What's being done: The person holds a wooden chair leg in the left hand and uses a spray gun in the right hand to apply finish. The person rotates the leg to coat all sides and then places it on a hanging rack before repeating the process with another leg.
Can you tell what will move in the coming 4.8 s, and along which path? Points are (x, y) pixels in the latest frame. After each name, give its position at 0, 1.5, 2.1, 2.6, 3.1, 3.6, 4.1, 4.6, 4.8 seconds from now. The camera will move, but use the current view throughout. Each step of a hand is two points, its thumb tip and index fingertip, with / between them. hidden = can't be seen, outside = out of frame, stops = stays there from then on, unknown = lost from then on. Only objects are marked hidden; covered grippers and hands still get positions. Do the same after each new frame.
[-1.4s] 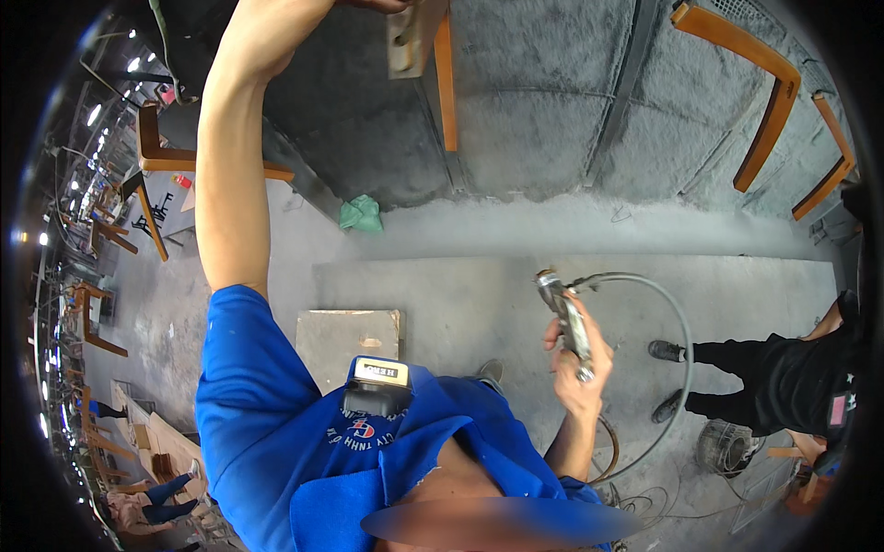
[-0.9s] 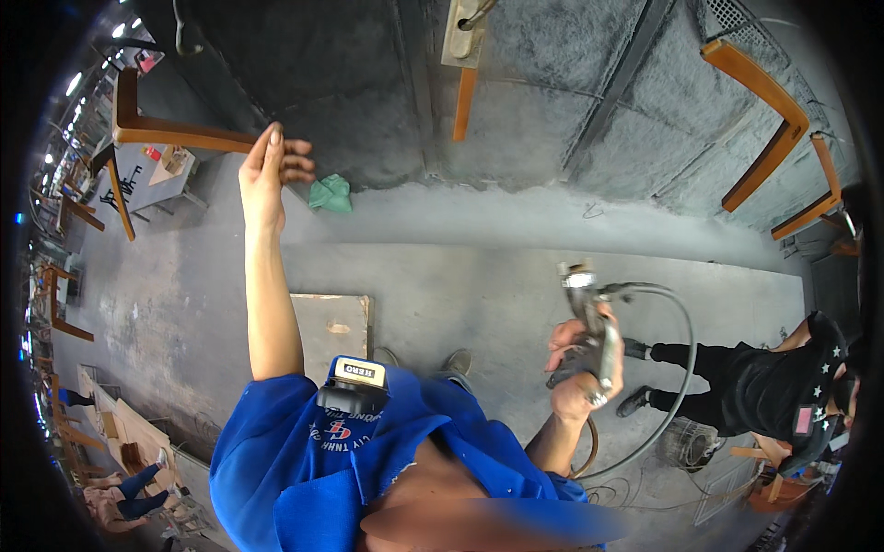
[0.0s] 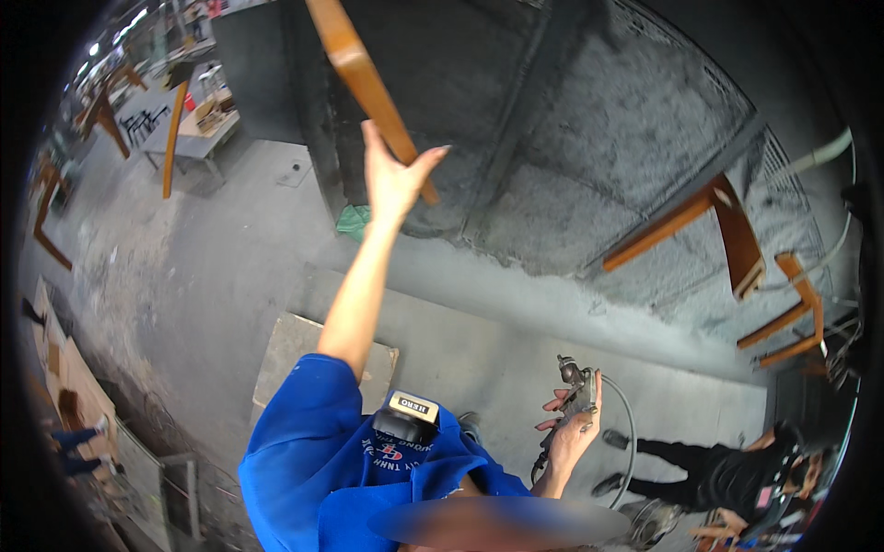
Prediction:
metal spray gun with hose: (573, 393) (616, 284) (747, 328) (843, 176) (749, 75) outside (608, 5) (652, 283) (645, 351)
L-shaped wooden chair leg: (355, 69) (235, 249) (303, 23) (321, 42) (227, 25) (143, 121) (122, 147) (171, 65) (300, 14)
left hand: (439, 148)/(384, 117) (342, 213)/(319, 206) (283, 174)/(257, 148) (265, 148)/(252, 122) (237, 222)/(238, 178) (251, 213)/(254, 164) (296, 203)/(301, 170) (361, 226)/(363, 207) (384, 219)/(380, 195)
right hand: (590, 402)/(595, 374) (676, 335)/(626, 258) (810, 436)/(759, 244) unknown

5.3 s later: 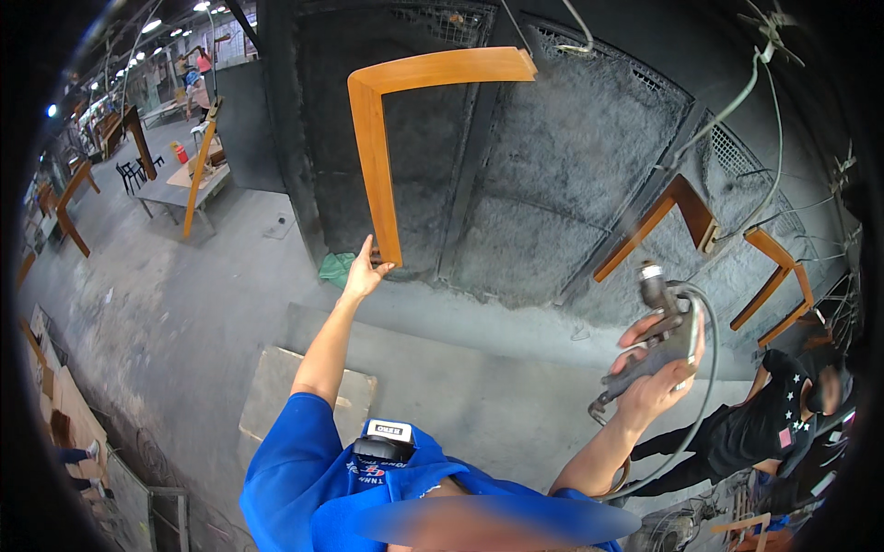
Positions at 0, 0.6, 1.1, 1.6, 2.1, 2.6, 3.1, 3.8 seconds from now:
metal spray gun with hose: (663, 331) (703, 371) (527, 375) (541, 382) (506, 398) (614, 351) (571, 351) (607, 319)
L-shaped wooden chair leg: (372, 88) (392, 92) (358, 105) (358, 105) (358, 105) (358, 105) (455, 127) (546, 140)
left hand: (392, 266)/(369, 236) (396, 261)/(381, 238) (366, 344)/(355, 335) (330, 361)/(326, 359) (335, 343)/(334, 340) (317, 232)/(314, 220) (539, 54)/(512, 29) (641, 91)/(599, 90)
right hand: (692, 366)/(688, 303) (735, 414)/(718, 331) (529, 394)/(530, 354) (556, 453)/(567, 361) (504, 414)/(512, 388) (645, 402)/(631, 336) (601, 347)/(571, 328) (651, 338)/(619, 296)

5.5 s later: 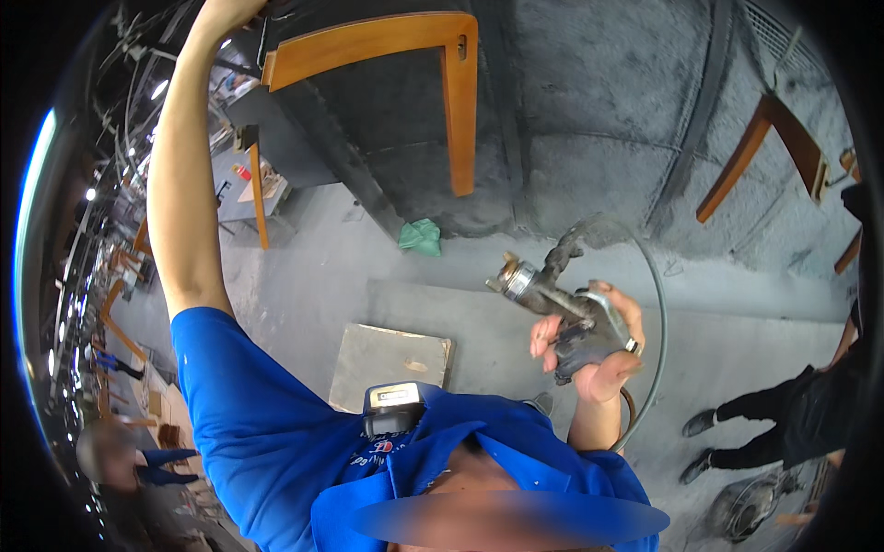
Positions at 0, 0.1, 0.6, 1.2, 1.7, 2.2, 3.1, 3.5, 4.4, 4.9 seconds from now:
metal spray gun with hose: (569, 315) (636, 310) (625, 354) (667, 354) (637, 378) (632, 366) (636, 418) (710, 399) (679, 377) (593, 358)
L-shaped wooden chair leg: (445, 36) (489, 33) (566, 6) (564, 14) (545, 16) (537, 13) (520, 26) (522, 17) (550, 33) (568, 44)
left hand: outside outside outside outside outside outside outside outside outside (382, 180)/(378, 173)
right hand: (635, 371)/(600, 274) (687, 370)/(668, 280) (663, 436)/(676, 333) (687, 428)/(690, 336) (662, 399)/(661, 354) (656, 375)/(650, 347) (670, 419)/(652, 397) (747, 431)/(740, 372) (713, 394)/(692, 359) (601, 345)/(589, 356)

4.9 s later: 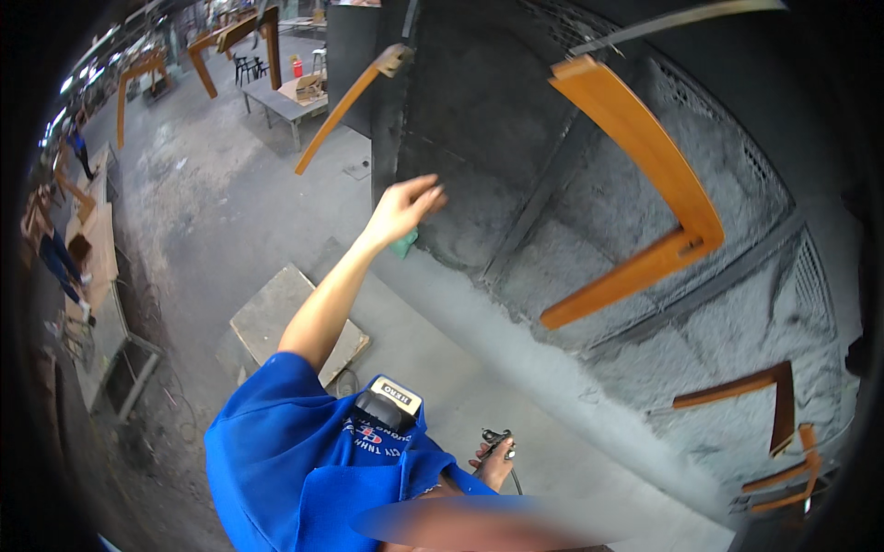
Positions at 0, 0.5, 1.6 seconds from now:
metal spray gun with hose: (495, 444) hidden (504, 77)
L-shaped wooden chair leg: (345, 103) (376, 73) (318, 73)
left hand: (435, 189)/(433, 177) (299, 165)/(296, 162) (283, 198)/(270, 182)
right hand: (509, 438)/(491, 440) (466, 374)/(465, 395) (529, 66)/(496, 90)

